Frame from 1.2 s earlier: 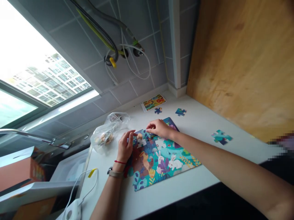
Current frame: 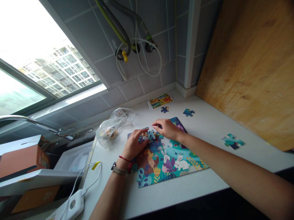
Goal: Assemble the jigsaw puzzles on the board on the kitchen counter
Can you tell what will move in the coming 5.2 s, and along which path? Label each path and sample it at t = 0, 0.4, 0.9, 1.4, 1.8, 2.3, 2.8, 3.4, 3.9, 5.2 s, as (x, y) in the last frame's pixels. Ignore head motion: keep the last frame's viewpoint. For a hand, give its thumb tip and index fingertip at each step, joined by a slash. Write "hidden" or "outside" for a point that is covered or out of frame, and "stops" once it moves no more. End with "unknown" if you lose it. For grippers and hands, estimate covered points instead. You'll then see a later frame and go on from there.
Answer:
teal leaf-patterned puzzle piece: (151, 134) (151, 131) (151, 129) (152, 126) (157, 126) (164, 141) (164, 141) (146, 139) (144, 139) (133, 175)
left hand: (147, 139)/(148, 131) (146, 135)/(147, 130) (144, 134)/(146, 131) (137, 135)/(145, 130) (141, 134)/(145, 131) (141, 132)/(144, 130) (141, 132)/(144, 131) (133, 128)/(138, 123) (133, 128)/(139, 125) (127, 125)/(137, 125)
right hand: (153, 126)/(150, 127) (154, 134)/(151, 130) (154, 131)/(151, 129) (154, 128)/(152, 125) (158, 129)/(155, 123) (168, 146)/(164, 142) (168, 146)/(165, 143) (148, 141)/(145, 141) (147, 142)/(144, 140) (127, 181)/(139, 171)

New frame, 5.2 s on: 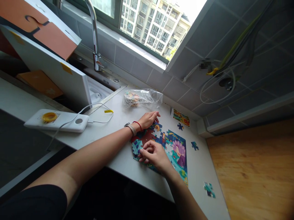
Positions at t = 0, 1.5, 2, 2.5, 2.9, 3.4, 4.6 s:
blue and teal puzzle piece: (195, 146) (195, 146) (195, 146) (194, 144) (195, 145) (181, 142) (177, 137)
left hand: (159, 111)/(160, 117) (158, 112)/(160, 118) (159, 113)/(160, 119) (163, 116)/(160, 121) (162, 113)/(159, 119) (169, 137)/(168, 135) (164, 125)/(164, 125)
right hand: (137, 148)/(144, 149) (132, 157)/(128, 148) (145, 153)/(143, 138) (192, 143)/(193, 139) (192, 146)/(195, 140) (180, 140)/(177, 140) (181, 137)/(178, 134)

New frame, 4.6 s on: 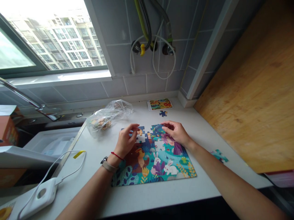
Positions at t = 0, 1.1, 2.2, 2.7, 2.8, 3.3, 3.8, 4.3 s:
blue and teal puzzle piece: (159, 128) (146, 128) (149, 129) stops
turquoise and white puzzle piece: (220, 156) (220, 156) (220, 156) (219, 155) (218, 155) (166, 136) (147, 135) (142, 138)
left hand: (137, 129)/(139, 127) (136, 135)/(143, 129) (135, 136)/(142, 129) (127, 124)/(129, 117) (126, 123)/(128, 117) (127, 123)/(131, 118) (129, 124)/(134, 120) (134, 126)/(138, 125)
right hand: (162, 127)/(160, 124) (145, 124)/(145, 124) (201, 139)/(198, 135) (216, 159)/(218, 151) (216, 159)/(218, 150) (161, 138)/(162, 135) (142, 137)/(142, 133) (145, 141)/(141, 136)

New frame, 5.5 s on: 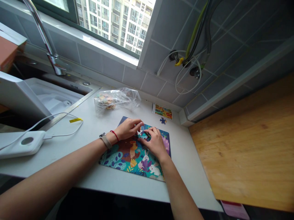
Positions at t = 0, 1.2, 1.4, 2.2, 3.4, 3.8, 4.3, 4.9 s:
turquoise and white puzzle piece: (144, 135) (151, 143) stops
dark blue and orange puzzle piece: (163, 120) (163, 120) (163, 120) (163, 120) (140, 129) (139, 132) stops
left hand: (143, 124)/(141, 129) (143, 124)/(142, 129) (143, 124)/(142, 129) (142, 121)/(141, 128) (138, 115)/(139, 120) (140, 119)/(139, 124) (139, 117)/(140, 122) (135, 112)/(137, 117)
right hand: (139, 138)/(143, 131) (150, 149)/(149, 142) (150, 148)/(149, 141) (165, 134)/(164, 132) (141, 137)/(139, 125) (139, 136)/(139, 130) (142, 137)/(135, 133) (157, 126)/(154, 123)

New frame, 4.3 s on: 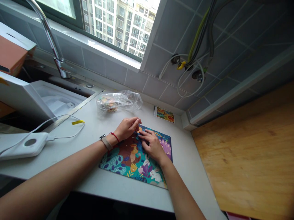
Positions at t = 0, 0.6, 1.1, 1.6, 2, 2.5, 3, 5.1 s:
dark blue and orange puzzle piece: (140, 134) (144, 139) stops
left hand: (140, 120)/(141, 125) (136, 115)/(138, 120) (140, 130)/(138, 129) (135, 150)/(138, 135) (138, 159)/(144, 149) (117, 186)/(141, 166) (150, 165)/(151, 157) (145, 134)/(143, 136)
right hand: (143, 141)/(136, 136) (158, 129)/(156, 126) (174, 128)/(167, 127) (144, 151)/(148, 138) (155, 159)/(158, 145) (157, 160)/(160, 146) (161, 148)/(157, 140) (124, 103)/(120, 94)

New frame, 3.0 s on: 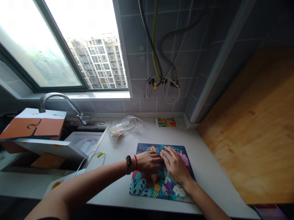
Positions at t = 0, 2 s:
left hand: (159, 174)/(160, 167) (151, 148)/(149, 151)
right hand: (165, 157)/(161, 150) (129, 127)/(123, 121)

